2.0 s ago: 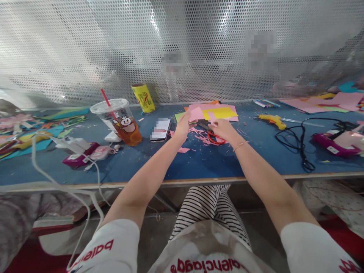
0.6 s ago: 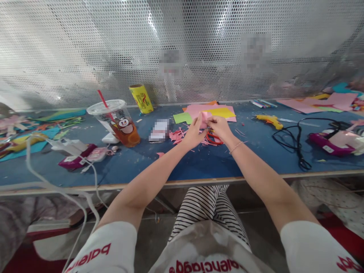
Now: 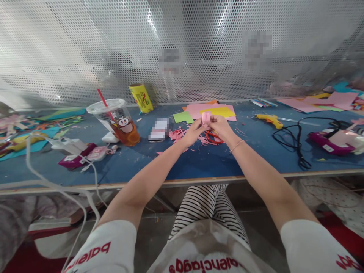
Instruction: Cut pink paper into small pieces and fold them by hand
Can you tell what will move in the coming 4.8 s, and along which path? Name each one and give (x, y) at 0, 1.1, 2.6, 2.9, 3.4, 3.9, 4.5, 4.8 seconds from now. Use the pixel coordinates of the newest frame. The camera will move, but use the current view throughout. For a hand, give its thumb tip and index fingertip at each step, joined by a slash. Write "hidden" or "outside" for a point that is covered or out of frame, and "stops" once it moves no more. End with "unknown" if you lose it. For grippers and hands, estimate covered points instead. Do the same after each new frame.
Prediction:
small pink paper piece: (206, 118) (201, 121) (200, 122) (200, 122) (202, 126) (203, 124) (194, 115) (193, 115)
left hand: (208, 126)/(209, 119) (194, 122)/(196, 120) (201, 124)/(199, 121) (201, 124)/(199, 122) (203, 124)/(202, 125) (201, 123)/(199, 126) (199, 119)/(196, 122) (198, 120)/(195, 120)
right hand: (203, 123)/(205, 121) (206, 123)/(208, 121) (204, 122)/(206, 118) (203, 124)/(204, 119) (203, 123)/(203, 124) (205, 120)/(206, 121) (210, 136)/(212, 131) (210, 135)/(212, 133)

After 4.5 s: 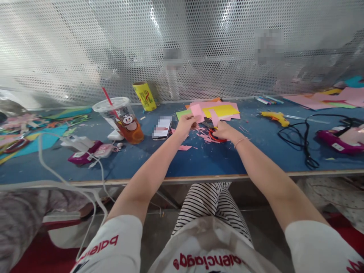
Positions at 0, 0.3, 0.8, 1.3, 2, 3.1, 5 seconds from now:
small pink paper piece: (197, 112) (196, 112) (198, 118) (203, 115) (204, 118) (208, 123) (208, 122)
red and yellow scissors: (212, 131) (214, 130) (214, 112) (212, 112) (216, 111) (219, 109) hidden
left hand: (202, 117)/(199, 120) (201, 117)/(198, 117) (194, 116)/(200, 113) (201, 118)/(200, 110) (206, 118)/(201, 121) (210, 124)/(204, 126) (212, 124)/(205, 126)
right hand: (213, 134)/(215, 128) (214, 132)/(215, 130) (205, 117)/(213, 116) (201, 120)/(214, 114) (205, 117)/(215, 112) (209, 114)/(217, 110) unknown

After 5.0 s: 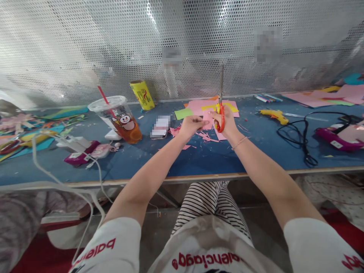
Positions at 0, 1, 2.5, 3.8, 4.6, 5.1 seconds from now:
small pink paper piece: (207, 121) (209, 124) (209, 124) (190, 106) (188, 107) (188, 108)
red and yellow scissors: hidden (215, 109) (217, 108) (209, 115) (203, 119) (202, 120)
left hand: (211, 122)/(204, 124) (212, 126)/(205, 128) (210, 125)/(206, 126) (193, 108)/(186, 115) (190, 107)/(185, 113) (190, 108)/(186, 112)

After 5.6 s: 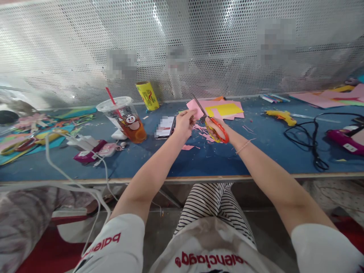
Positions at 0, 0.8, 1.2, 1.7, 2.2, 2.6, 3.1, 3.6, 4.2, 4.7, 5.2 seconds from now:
small pink paper piece: (195, 109) (198, 111) (200, 112) (202, 115) (205, 116) stops
red and yellow scissors: (208, 119) (209, 118) (209, 118) (216, 132) stops
left hand: (197, 110)/(193, 114) (200, 112)/(196, 115) (203, 113)/(197, 117) (204, 116)/(200, 118) (205, 117)/(204, 118) (207, 118)/(206, 121) (205, 119)/(206, 116) (206, 120)/(206, 119) (203, 122)/(207, 118) (207, 118)/(205, 116) (203, 116)/(201, 117)
right hand: (203, 116)/(209, 128) (205, 114)/(208, 127) (207, 113)/(211, 127) (213, 122)/(217, 123) (209, 119)/(210, 122) (206, 123)/(212, 123) (211, 120)/(212, 116) (213, 119)/(212, 116) (217, 118)/(213, 115) (214, 115)/(212, 112) (213, 114)/(212, 113)

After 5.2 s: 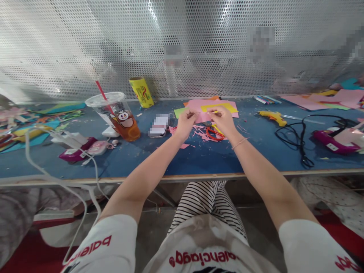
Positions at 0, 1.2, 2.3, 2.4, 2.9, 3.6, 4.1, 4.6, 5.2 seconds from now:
left hand: (198, 115)/(197, 116) (198, 112)/(196, 107) (202, 115)/(200, 108) (201, 114)/(201, 108) (200, 114)/(199, 108) (202, 116)/(201, 109) (203, 116)/(202, 114) stops
right hand: (208, 113)/(208, 112) (211, 115)/(203, 112) (204, 118)/(204, 115) (204, 118)/(204, 116) (205, 118)/(203, 117) (205, 117)/(210, 103) (204, 121)/(206, 107) (205, 122)/(203, 109) (207, 123)/(207, 112)

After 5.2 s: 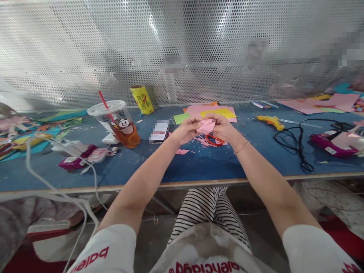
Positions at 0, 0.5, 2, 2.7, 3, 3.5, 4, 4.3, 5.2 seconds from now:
small pink paper piece: (206, 126) (213, 118) (211, 119) (207, 122) (204, 121) (199, 117) (201, 118) (203, 121) (207, 126)
left hand: (203, 124)/(202, 121) (204, 123)/(207, 119) (207, 122)/(208, 118) (206, 121)/(204, 120) (202, 120)/(201, 121) (197, 118)/(197, 119) (199, 119)/(197, 121) (201, 122)/(199, 124) (206, 124)/(205, 127)
right hand: (206, 129)/(206, 119) (213, 116)/(214, 113) (209, 118)/(213, 114) (205, 122)/(206, 115) (205, 123)/(205, 114) (204, 121)/(206, 121) (204, 122)/(205, 120) (205, 118)/(205, 124) (206, 121)/(207, 119)

